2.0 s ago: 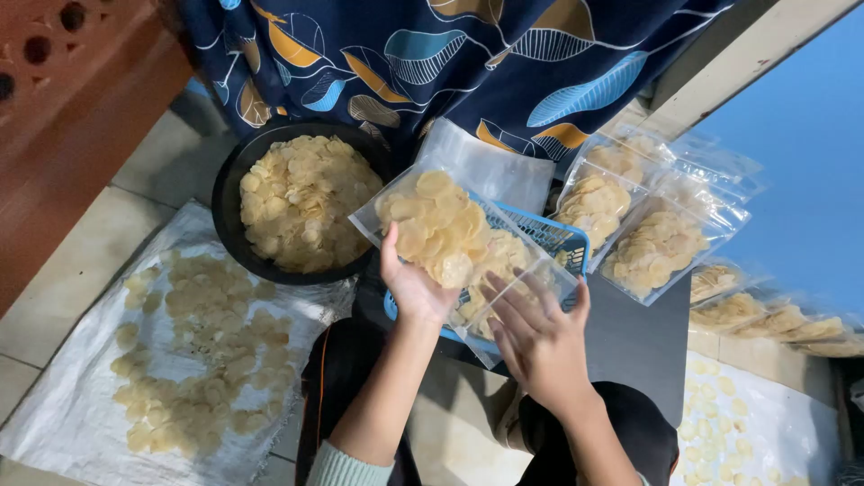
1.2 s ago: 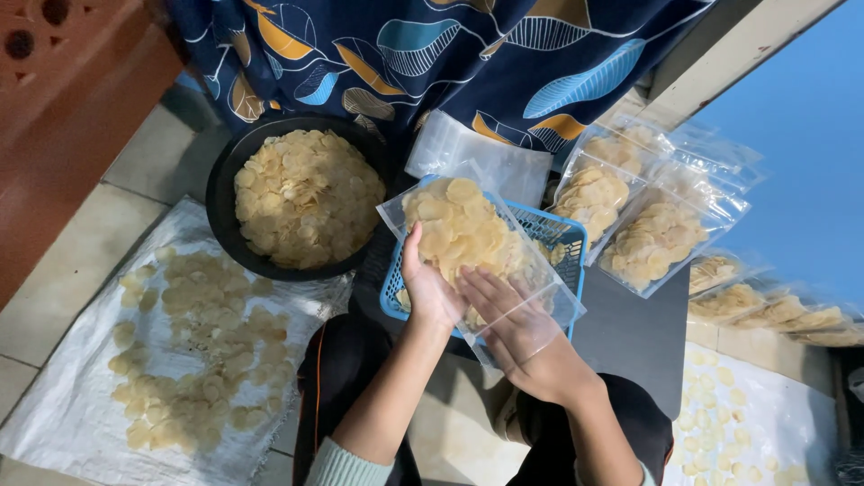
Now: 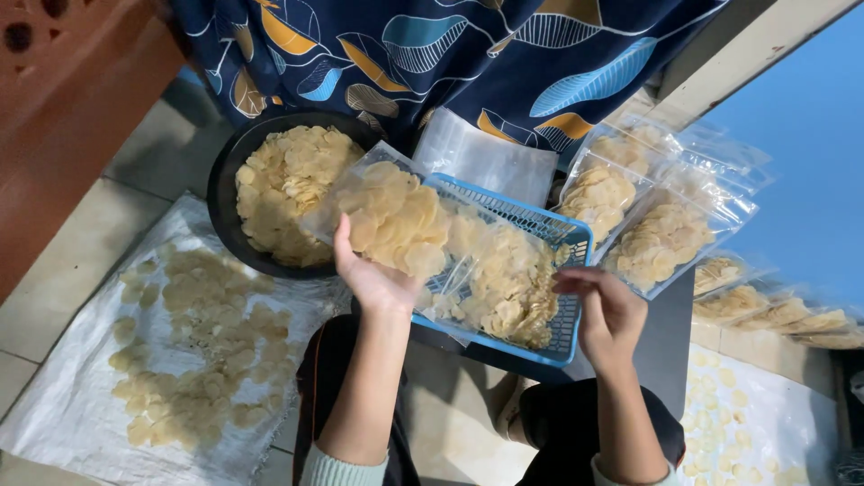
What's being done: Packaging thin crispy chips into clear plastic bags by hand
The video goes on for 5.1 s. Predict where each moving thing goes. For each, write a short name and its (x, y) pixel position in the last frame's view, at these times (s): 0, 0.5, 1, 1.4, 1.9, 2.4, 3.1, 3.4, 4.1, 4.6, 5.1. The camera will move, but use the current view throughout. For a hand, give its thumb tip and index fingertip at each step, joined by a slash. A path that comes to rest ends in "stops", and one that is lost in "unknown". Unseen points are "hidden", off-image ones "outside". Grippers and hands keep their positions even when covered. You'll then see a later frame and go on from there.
clear zip bag being filled with chips: (408, 240) (396, 238) (396, 241) (399, 239) (406, 238) (410, 233) (455, 256) (452, 254) (466, 256) (458, 254) (477, 259)
thin pale yellow chip: hidden hidden hidden hidden hidden (529, 301) (501, 297) (489, 288) hidden hidden hidden
left hand: (339, 202)/(370, 193) (318, 206)/(351, 202) (311, 211)/(342, 207) (325, 210)/(351, 208) (332, 207)/(355, 205) (349, 222)/(374, 193) (390, 224)/(420, 206) (387, 225)/(417, 205) (400, 225)/(432, 207) (395, 224)/(427, 205) (417, 228)/(450, 212)
right hand: (591, 289)/(561, 275) (514, 322)/(514, 302) (503, 280)/(507, 281) (476, 261)/(479, 261) (490, 249)/(489, 242) (539, 307)/(558, 328) (506, 310)/(505, 304) (504, 318)/(497, 302) (509, 318)/(500, 277) (497, 327)/(491, 266) (499, 311)/(499, 248)

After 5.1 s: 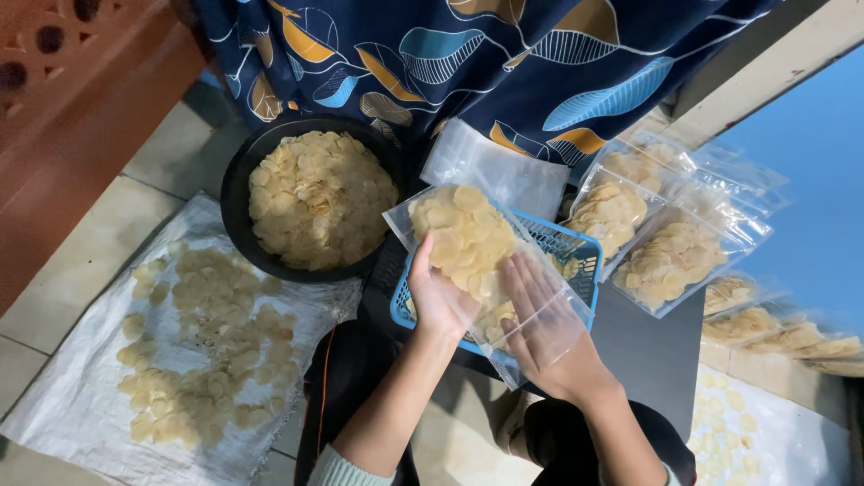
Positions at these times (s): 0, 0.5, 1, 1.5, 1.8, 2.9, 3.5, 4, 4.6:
clear zip bag being filled with chips: (486, 270) (498, 273) (484, 275) (488, 287) (480, 272) (491, 276) (487, 273) (479, 272) (407, 250)
left hand: (428, 237)/(460, 223) (429, 235)/(466, 221) (414, 237)/(450, 224) (419, 248)/(452, 240) (410, 235)/(446, 224) (417, 234)/(451, 219) (422, 233)/(453, 214) (413, 232)/(446, 216) (328, 215)/(359, 208)
right hand: (506, 322)/(508, 259) (494, 336)/(475, 288) (516, 329)/(511, 270) (512, 343)/(493, 291) (508, 337)/(497, 293) (508, 374)/(483, 318) (490, 342)/(504, 279) (491, 336)/(501, 277) (529, 293)/(530, 287)

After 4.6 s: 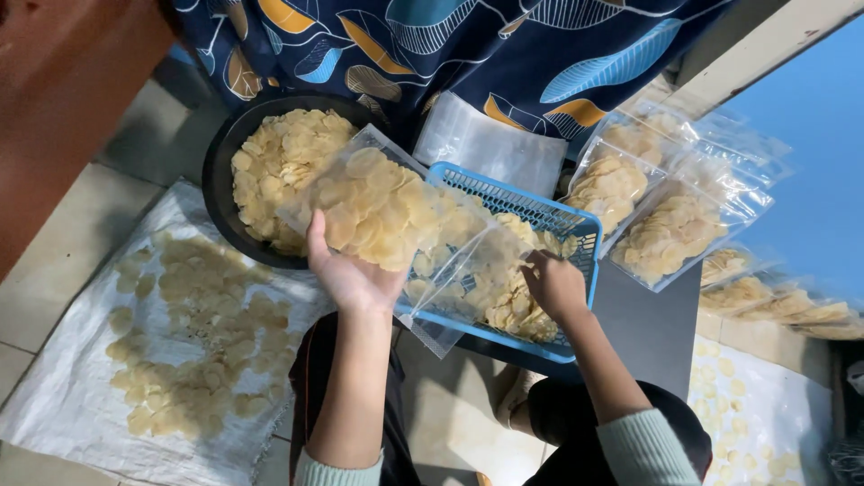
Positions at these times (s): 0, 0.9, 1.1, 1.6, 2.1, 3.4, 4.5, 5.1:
clear zip bag being filled with chips: (398, 235) (383, 236) (383, 237) (382, 239) (386, 233) (480, 252) (429, 236) (427, 239)
thin pale yellow chip: hidden hidden hidden hidden (538, 246) (491, 267) hidden hidden
left hand: (309, 202)/(344, 191) (289, 213)/(329, 195) (290, 215)/(329, 197) (286, 213)/(330, 198) (298, 206)/(338, 200) (396, 216)/(432, 200) (351, 220)/(377, 190) (345, 210)/(374, 203)
right hand: (526, 271)/(527, 264) (466, 276)/(464, 254) (464, 283)/(469, 263) (470, 277)/(471, 267) (533, 257)/(545, 227) (520, 326)/(487, 293) (584, 309)/(562, 303) (479, 272)/(482, 264)

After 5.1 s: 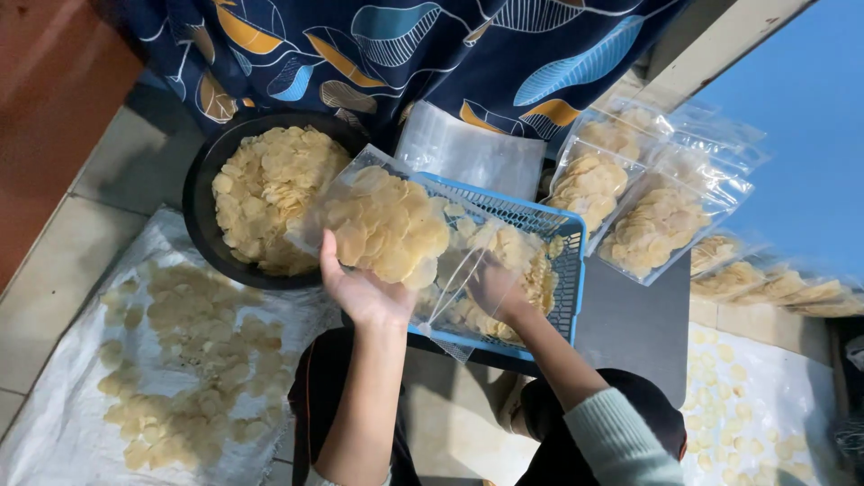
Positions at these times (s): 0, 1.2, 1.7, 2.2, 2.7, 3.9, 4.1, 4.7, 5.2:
clear zip bag being filled with chips: (408, 248) (391, 245) (389, 246) (397, 245) (442, 263) (460, 270) (429, 254) (397, 249) (396, 246)
small bunch of pale yellow chips: hidden hidden hidden (551, 275) (475, 274) hidden hidden hidden hidden
left hand: (321, 226)/(353, 215) (304, 228)/(336, 217) (299, 226)/(335, 217) (312, 227)/(346, 212) (360, 230)/(385, 213) (377, 230)/(406, 219) (345, 227)/(372, 212) (311, 228)/(345, 213) (307, 226)/(344, 214)
right hand: (466, 276)/(469, 268) (471, 262)/(474, 257) (470, 273)/(469, 265) (562, 283)/(571, 268) (496, 309)/(483, 286) (484, 322)/(470, 274) (512, 325)/(498, 315) (481, 268)/(482, 250) (475, 264)/(483, 257)

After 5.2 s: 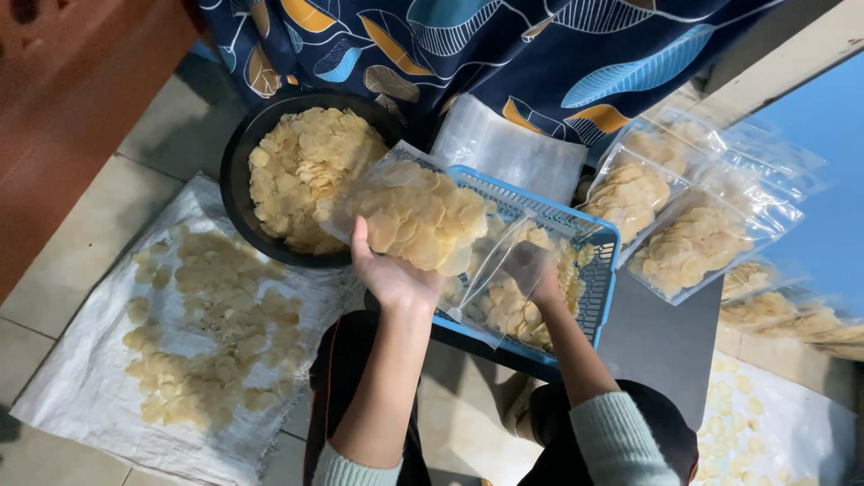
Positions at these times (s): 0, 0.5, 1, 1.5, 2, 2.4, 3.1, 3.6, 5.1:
clear zip bag being filled with chips: (435, 239) (433, 238) (451, 237) (500, 265) (501, 262) (506, 266) (504, 268) (509, 272) (429, 245)
round pale yellow chip: hidden hidden (610, 263) (532, 292) (498, 282) (490, 293) (490, 284) (487, 286) hidden
left hand: (352, 209)/(385, 202) (352, 207)/(386, 199) (365, 205)/(398, 196) (420, 228)/(449, 205) (410, 226)/(445, 200) (426, 227)/(464, 208) (431, 224)/(467, 210) (420, 223)/(470, 207) (341, 202)/(380, 201)
right hand: (503, 266)/(512, 259) (483, 266)/(488, 259) (614, 270)/(657, 264) (559, 327)/(538, 295) (574, 331)/(568, 305) (519, 354)/(489, 313) (528, 331)/(536, 272) (524, 352)/(491, 307) (510, 255)/(516, 253)

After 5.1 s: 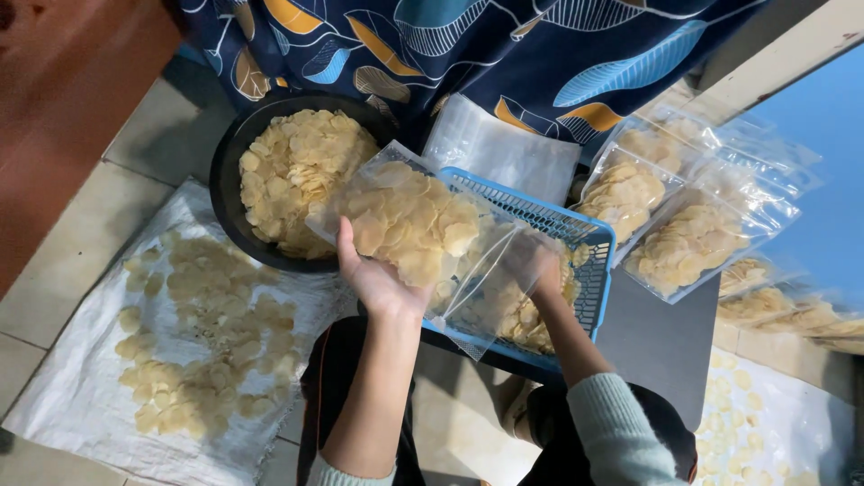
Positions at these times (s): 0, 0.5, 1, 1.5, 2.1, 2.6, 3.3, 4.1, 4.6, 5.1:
clear zip bag being filled with chips: (424, 246) (433, 244) (448, 244) (485, 265) (491, 267) (502, 271) (501, 270) (506, 271) (498, 271) (486, 272)
thin pale yellow chip: hidden hidden (576, 316) (549, 292) hidden hidden hidden hidden hidden hidden
left hand: (334, 204)/(372, 202) (335, 207)/(374, 198) (370, 220)/(403, 188) (405, 227)/(440, 204) (406, 227)/(443, 203) (422, 228)/(463, 208) (414, 230)/(459, 211) (426, 230)/(469, 208) (406, 229)/(451, 205) (392, 228)/(434, 204)
right hand: (505, 253)/(511, 250) (545, 252)/(536, 238) (584, 333)/(589, 320) (535, 313)/(534, 308) (527, 366)/(504, 306) (529, 334)/(529, 271) (514, 354)/(498, 304) (517, 324)/(541, 260) (530, 344)/(525, 295) (556, 350)/(541, 305)

